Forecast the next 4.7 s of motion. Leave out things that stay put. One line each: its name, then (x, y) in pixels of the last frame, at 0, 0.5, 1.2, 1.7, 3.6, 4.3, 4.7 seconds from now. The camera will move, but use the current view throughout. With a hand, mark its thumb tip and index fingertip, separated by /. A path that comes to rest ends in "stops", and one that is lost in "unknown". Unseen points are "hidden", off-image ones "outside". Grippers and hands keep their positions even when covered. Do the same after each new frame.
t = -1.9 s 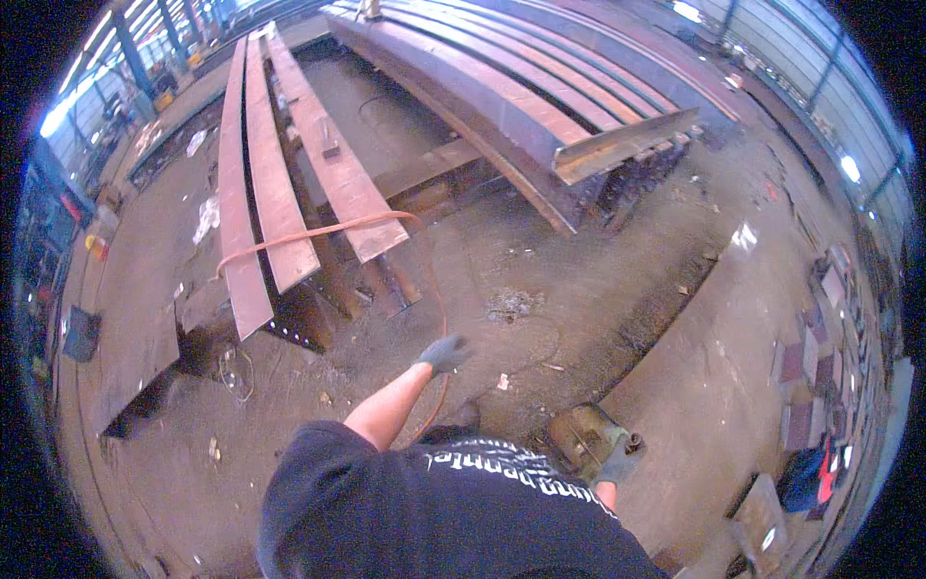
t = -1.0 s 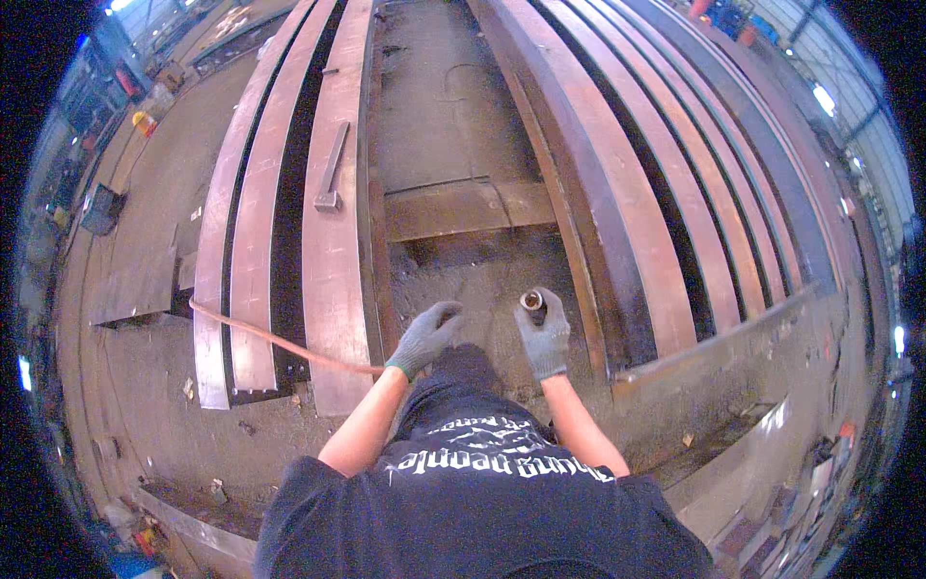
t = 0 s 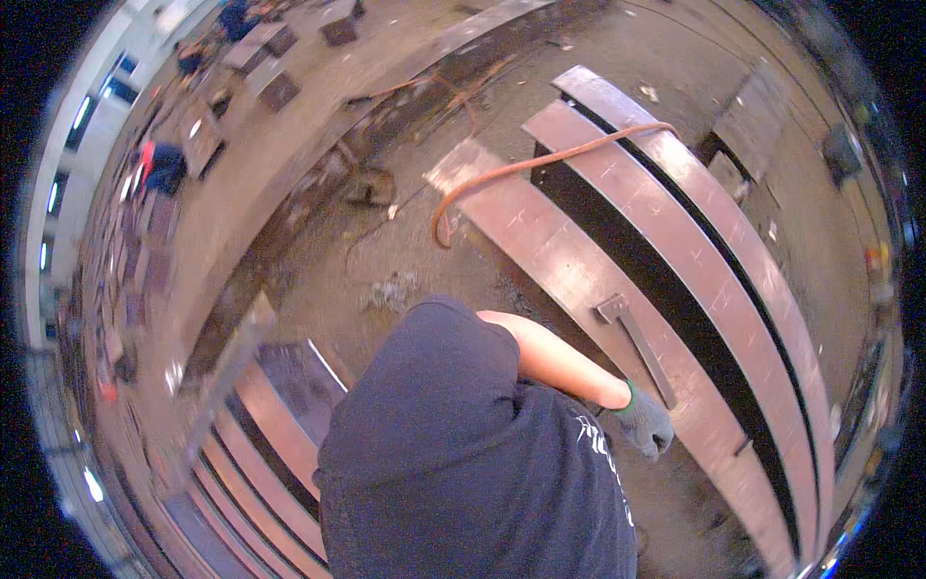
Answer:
metal coil spring: (607, 555) (694, 573) outside outside outside hidden hidden
left hand: (652, 460)/(655, 453) (716, 527)/(717, 519) (712, 565)/(708, 563) outside outside stops
right hand: (662, 508)/(664, 509) (701, 566)/(701, 568) outside outside outside unknown

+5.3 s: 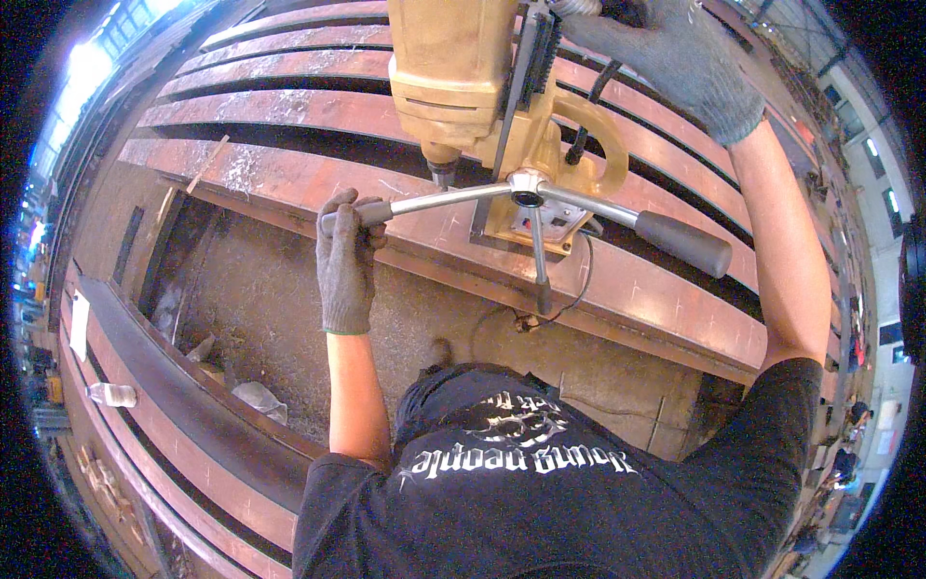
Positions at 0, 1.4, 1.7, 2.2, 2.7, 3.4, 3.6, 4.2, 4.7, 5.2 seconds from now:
metal coil spring: (576, 6) hidden hidden (634, 28) (621, 26) (621, 35) (625, 38) (596, 22) (581, 17) (572, 13)
right hand: (569, 20)/outside (572, 19)/outside (600, 22)/(611, 5) (627, 47)/(630, 23) (614, 45)/(615, 19) (617, 53)/(617, 23) (620, 54)/(622, 26) (589, 41)/(599, 16) (577, 35)/(582, 11) (570, 29)/(579, 9)

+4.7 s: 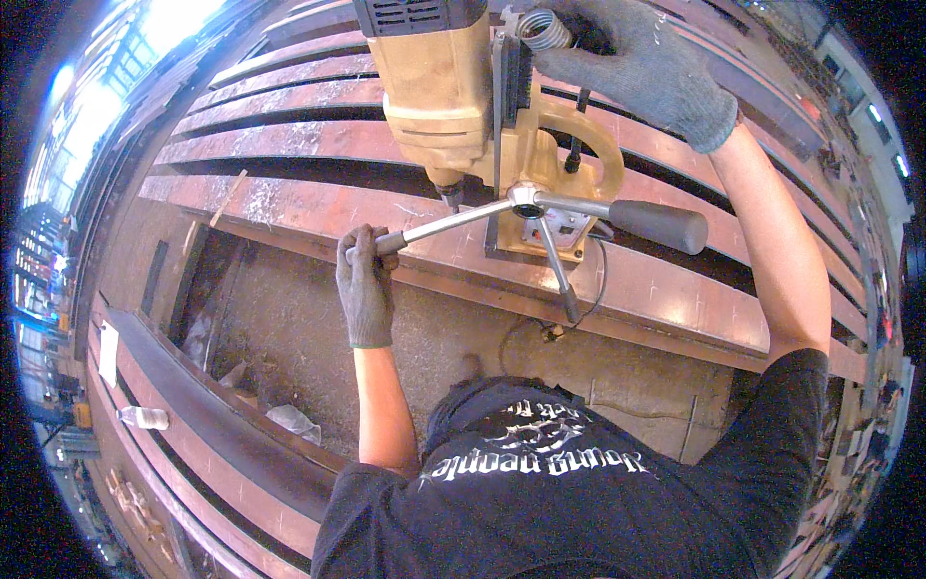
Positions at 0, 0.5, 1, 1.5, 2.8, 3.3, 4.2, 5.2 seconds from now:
metal coil spring: (546, 30) (539, 28) (536, 27) (539, 20) (595, 25) (562, 22) (781, 92) (760, 101)
left hand: (362, 233)/(374, 227) (362, 230)/(373, 227) (363, 233)/(373, 226) (363, 229)/(373, 227) (393, 255)/(372, 232) (377, 242)/(377, 232) (636, 298)/(632, 309) (426, 280)/(417, 264)
right hand: (542, 50)/(548, 23) (537, 44)/(546, 21) (532, 49)/(541, 20) (534, 38)/(545, 17) (587, 42)/(599, 19) (557, 43)/(570, 15) (773, 106)/(775, 78) (757, 112)/(752, 90)

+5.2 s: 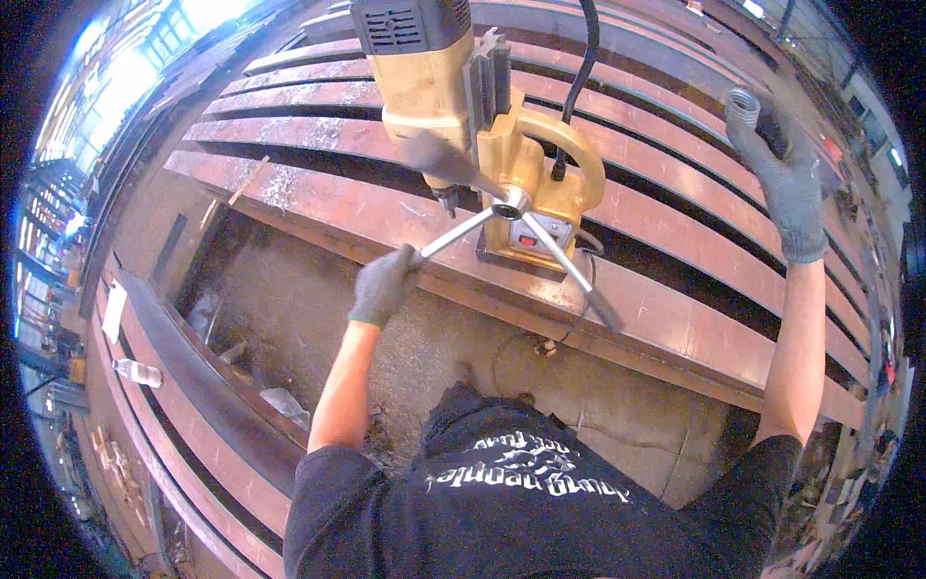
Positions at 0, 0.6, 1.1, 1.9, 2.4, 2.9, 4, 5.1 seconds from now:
metal coil spring: (742, 107) (670, 43) (581, 10) (497, 19) (492, 18) (493, 9) (482, 22) (475, 16)
three-spoke feed handle of yellow magnetic drill: (509, 203) (511, 222) (480, 238) (462, 263) (466, 259) (463, 259) (466, 257) (470, 253)
left hand: (418, 275)/(411, 259) (468, 302)/(472, 294) (456, 307)/(449, 305) (442, 298)/(432, 300) stops
right hand: (738, 117)/(736, 97) (659, 44)/(657, 37) (579, 22)/(562, 3) (508, 31)/(483, 19) (504, 33)/(477, 17) (504, 25)/(481, 14) (496, 36)/(477, 22) (502, 38)/(475, 19)

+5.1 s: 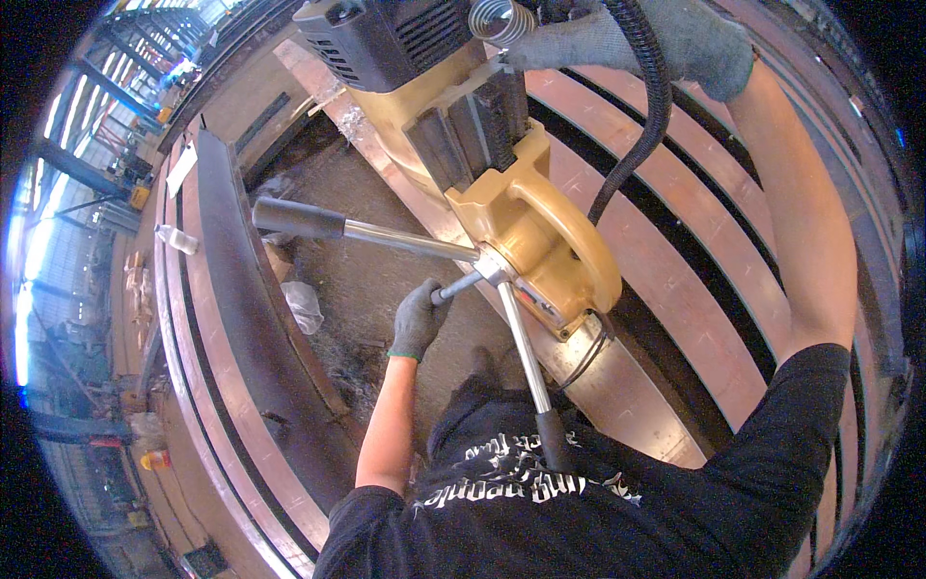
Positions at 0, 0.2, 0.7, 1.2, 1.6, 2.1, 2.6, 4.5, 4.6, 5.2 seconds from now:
metal coil spring: (501, 20) (504, 12) (629, 20) (733, 52) (745, 78) (795, 93) (763, 137) (523, 155) stops
three-spoke feed handle of yellow magnetic drill: (493, 265) (493, 263) (480, 256) (479, 255) (497, 280) (452, 336) (499, 262) (563, 265) stops
left hand: (449, 296)/(439, 296) (450, 295)/(440, 295) (470, 316)/(463, 311) (563, 427)/(559, 423) (550, 486)/(557, 497) (373, 345)/(432, 465) (418, 255)/(393, 231) (495, 311)/(486, 310) stops
right hand: (528, 63)/(510, 23) (531, 51)/(512, 12) (597, 27)/outside (726, 71)/(721, 46) (743, 99)/(736, 59) (786, 113)/(783, 67) (723, 182)/(742, 87) (513, 192)/(529, 140) stops

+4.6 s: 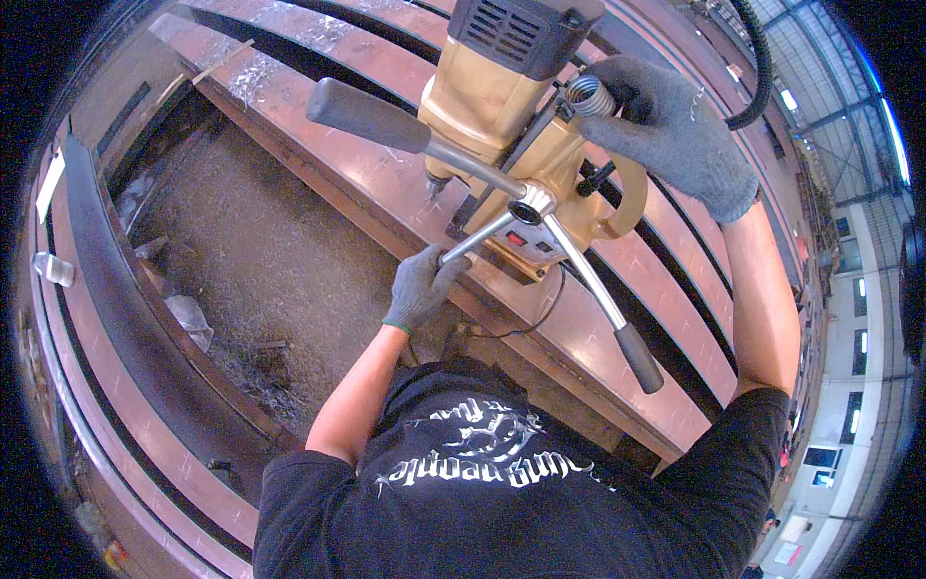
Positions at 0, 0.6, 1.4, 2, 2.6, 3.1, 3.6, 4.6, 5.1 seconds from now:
metal coil spring: (590, 98) (590, 96) (633, 69) (756, 224) (740, 371) (732, 402) (791, 274) (663, 50) hidden
three-spoke feed handle of yellow magnetic drill: (530, 206) (532, 201) (529, 201) (543, 203) (518, 194) (506, 175) (518, 187) (534, 196) (535, 196)
left hand: (467, 260)/(448, 263) (468, 256)/(449, 257) (461, 254)/(440, 252) (405, 152)/(402, 107) (665, 381)/(658, 373) (509, 288)/(508, 258) (533, 318)/(525, 302) (538, 319)/(528, 317) (537, 323)/(528, 314)
right hand: (587, 129)/(587, 87) (587, 124)/(589, 84) (624, 96)/(612, 48) (756, 245)/(758, 199) (736, 378)/(751, 356) (727, 410)/(742, 386) (785, 291)/(795, 248) (657, 49)/(673, 48) (662, 45)/(683, 50)

